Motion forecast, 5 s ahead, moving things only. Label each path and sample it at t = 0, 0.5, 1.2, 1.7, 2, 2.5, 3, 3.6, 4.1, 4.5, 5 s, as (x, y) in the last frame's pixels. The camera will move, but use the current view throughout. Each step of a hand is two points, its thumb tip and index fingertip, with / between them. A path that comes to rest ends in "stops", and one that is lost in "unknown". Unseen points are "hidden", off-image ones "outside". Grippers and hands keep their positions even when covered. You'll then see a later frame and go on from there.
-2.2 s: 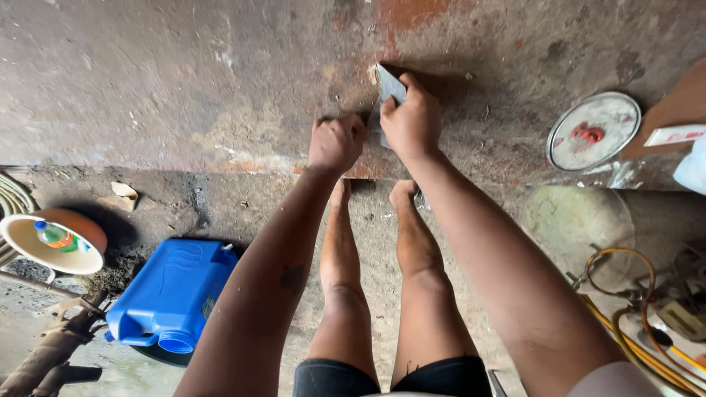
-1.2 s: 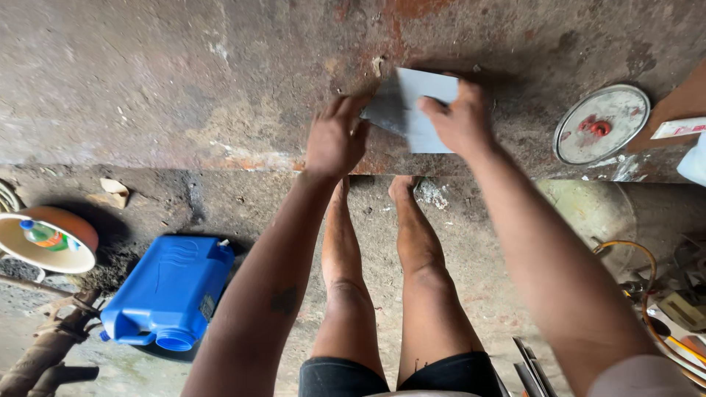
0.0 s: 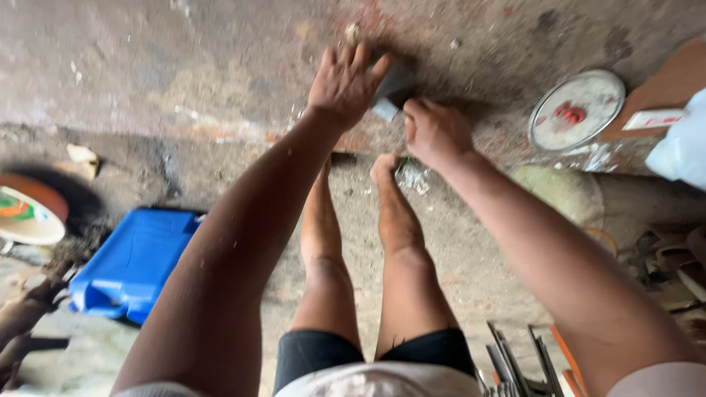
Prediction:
larger dark gray metal scraper plate: (392, 86) (384, 81) (358, 158) (312, 220) (318, 252) (288, 242) (257, 225) (323, 261) (276, 225) (261, 225) (262, 229)
smaller light gray metal scraper plate: (395, 109) (362, 119) (451, 167) (370, 257) (388, 198) (352, 295) (345, 257) (299, 206) (267, 274) (260, 292) (290, 256)
left hand: (375, 79)/(387, 47) (366, 67)/(388, 32) (365, 172)/(369, 162) (320, 234)/(320, 218) (306, 250)/(316, 227) (265, 249)/(275, 221) (235, 228)/(247, 207) (302, 254)/(322, 240) (256, 221)/(279, 190) (210, 218)/(271, 181) (230, 223)/(263, 184)
right hand: (408, 121)/(408, 117) (381, 124)/(369, 113) (455, 176)/(449, 152) (384, 260)/(359, 242) (379, 155)/(341, 136) (332, 210)/(311, 203) (341, 232)/(340, 214) (303, 216)/(307, 179) (268, 284)/(258, 253) (261, 288)/(248, 261) (281, 275)/(269, 245)

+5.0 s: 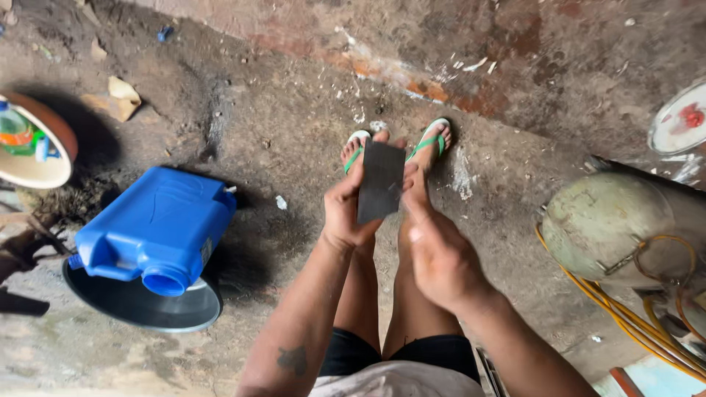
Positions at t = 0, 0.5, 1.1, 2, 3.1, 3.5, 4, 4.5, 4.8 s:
larger dark gray metal scraper plate: (382, 181) (450, 203) (433, 206) (432, 212) (511, 88) (491, 96) (457, 104) (464, 106) (468, 105)
smaller light gray metal scraper plate: (425, 209) (472, 171) (602, 107) hidden (505, 149) (495, 153) (488, 143) (478, 133) (460, 124)
left hand: (355, 166)/(387, 135) (442, 201)/(445, 159) (440, 199)/(438, 171) (415, 200)/(420, 180) (484, 136)/(492, 112) (474, 102)/(489, 44) (431, 115)/(407, 97) (436, 120)/(412, 106) (436, 121)/(413, 107)
right hand: (412, 228)/(408, 192) (469, 183)/(476, 146) (621, 102)/(621, 94) (487, 141)/(492, 132) (502, 155)/(501, 147) (492, 154)/(488, 154) (489, 156)/(499, 142) (478, 144)/(482, 148) (466, 135)/(469, 136)

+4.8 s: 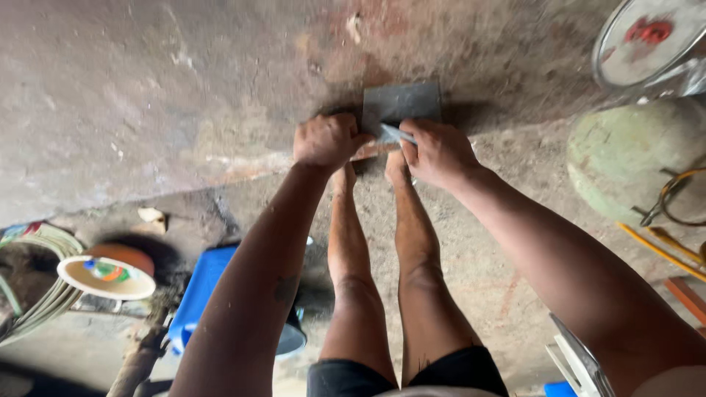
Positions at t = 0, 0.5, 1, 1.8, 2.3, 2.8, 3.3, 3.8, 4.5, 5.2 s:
larger dark gray metal scraper plate: (402, 108) (406, 103) (402, 108) (403, 107) (411, 103) (401, 106) (425, 109) (404, 116) (400, 115) (378, 114)
smaller light gray metal scraper plate: (398, 133) (394, 127) (409, 123) (435, 124) (363, 127) (416, 126) (377, 95) (462, 116) (438, 105) (384, 118)
left hand: (374, 142)/(349, 137) (377, 138)/(351, 134) (362, 141)/(345, 134) (356, 140)/(340, 129) (350, 111)/(339, 113) (374, 85)/(355, 81) (357, 136)/(331, 135) (358, 139)/(337, 135) (362, 139)/(342, 137) (350, 137)/(337, 136)
right hand: (409, 142)/(413, 141) (410, 128)/(414, 133) (410, 125)/(415, 126) (433, 124)/(436, 118) (381, 132)/(381, 135) (417, 132)/(409, 118) (375, 103)/(383, 101) (458, 108)/(460, 111) (435, 96)/(442, 99) (383, 113)/(387, 101)

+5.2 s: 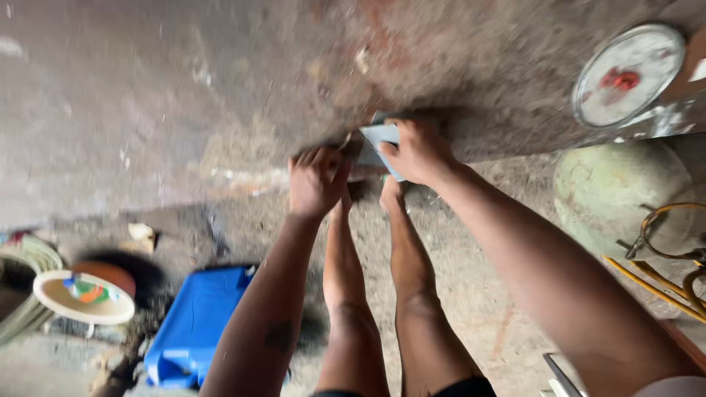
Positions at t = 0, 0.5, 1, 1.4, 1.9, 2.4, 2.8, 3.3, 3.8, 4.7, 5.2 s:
larger dark gray metal scraper plate: (377, 141) (398, 139) (409, 141) (393, 142) (396, 143) (378, 146) (409, 135) (382, 144) (407, 137) (407, 137) (390, 140)
smaller light gray metal scraper plate: (383, 146) (407, 161) (457, 174) (480, 200) (448, 157) (390, 117) (363, 112) (402, 130) (357, 127) (351, 132) (406, 154)
left hand: (350, 162)/(338, 160) (358, 161)/(341, 156) (389, 158)/(394, 116) (388, 151)/(382, 137) (378, 166)/(369, 146) (354, 144)/(336, 150) (350, 145)/(332, 156) (344, 136)/(333, 155) (321, 146)/(326, 149) (325, 127)/(324, 129) (362, 144)/(364, 119)
right hand: (383, 141)/(386, 131) (414, 157)/(409, 145) (449, 169)/(451, 152) (476, 194)/(478, 192) (443, 155)/(449, 149) (397, 126)/(401, 127) (363, 119)/(369, 115) (408, 137)/(410, 136) (361, 130)/(364, 127) (352, 140)/(357, 128) (410, 161)/(415, 160)

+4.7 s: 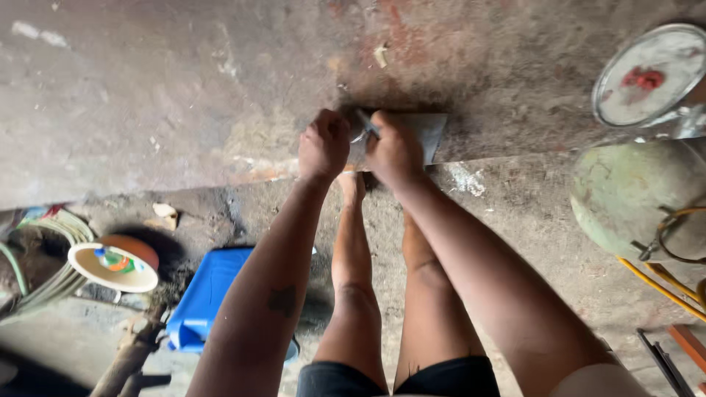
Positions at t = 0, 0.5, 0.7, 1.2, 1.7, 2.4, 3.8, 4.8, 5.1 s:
larger dark gray metal scraper plate: (419, 135) (405, 134) (410, 130) (397, 132) (390, 138) (396, 148) (404, 138) (383, 145) (388, 145)
smaller light gray metal scraper plate: (367, 124) (420, 146) (414, 148) (399, 151) (399, 190) (410, 123) (429, 147) (393, 125) (423, 122)
left hand: (342, 117)/(340, 119) (378, 135)/(380, 111) (362, 115)/(376, 103) (369, 115)/(381, 101) (375, 136)/(356, 112) (382, 160)/(362, 168) (400, 170)/(406, 178) (369, 156)/(364, 168) (361, 170)/(357, 178)
right hand: (368, 131)/(373, 119) (424, 154)/(429, 153) (363, 142)/(370, 133) (403, 155)/(409, 142) (394, 185)/(392, 169) (408, 127)/(414, 124) (430, 135)/(429, 137) (396, 140)/(401, 132) (416, 127)/(415, 115)

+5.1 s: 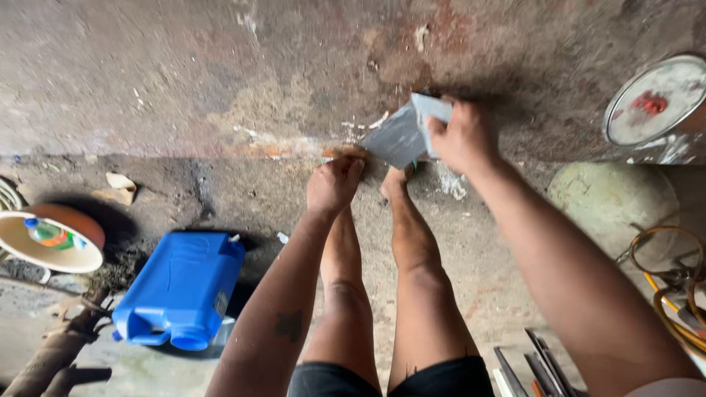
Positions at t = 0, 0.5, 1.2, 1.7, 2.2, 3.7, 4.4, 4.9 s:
larger dark gray metal scraper plate: (397, 137) (403, 122) (460, 160) outside outside outside outside outside
smaller light gray metal scraper plate: (431, 118) (413, 157) (560, 212) (459, 389) outside outside outside outside
left hand: (360, 160)/(353, 168) (376, 148)/(355, 115) (440, 163)/(440, 142) outside outside outside outside outside
right hand: (424, 122)/(424, 110) (404, 155)/(411, 144) (557, 224)/(564, 196) (487, 380)/(463, 359) outside outside outside outside

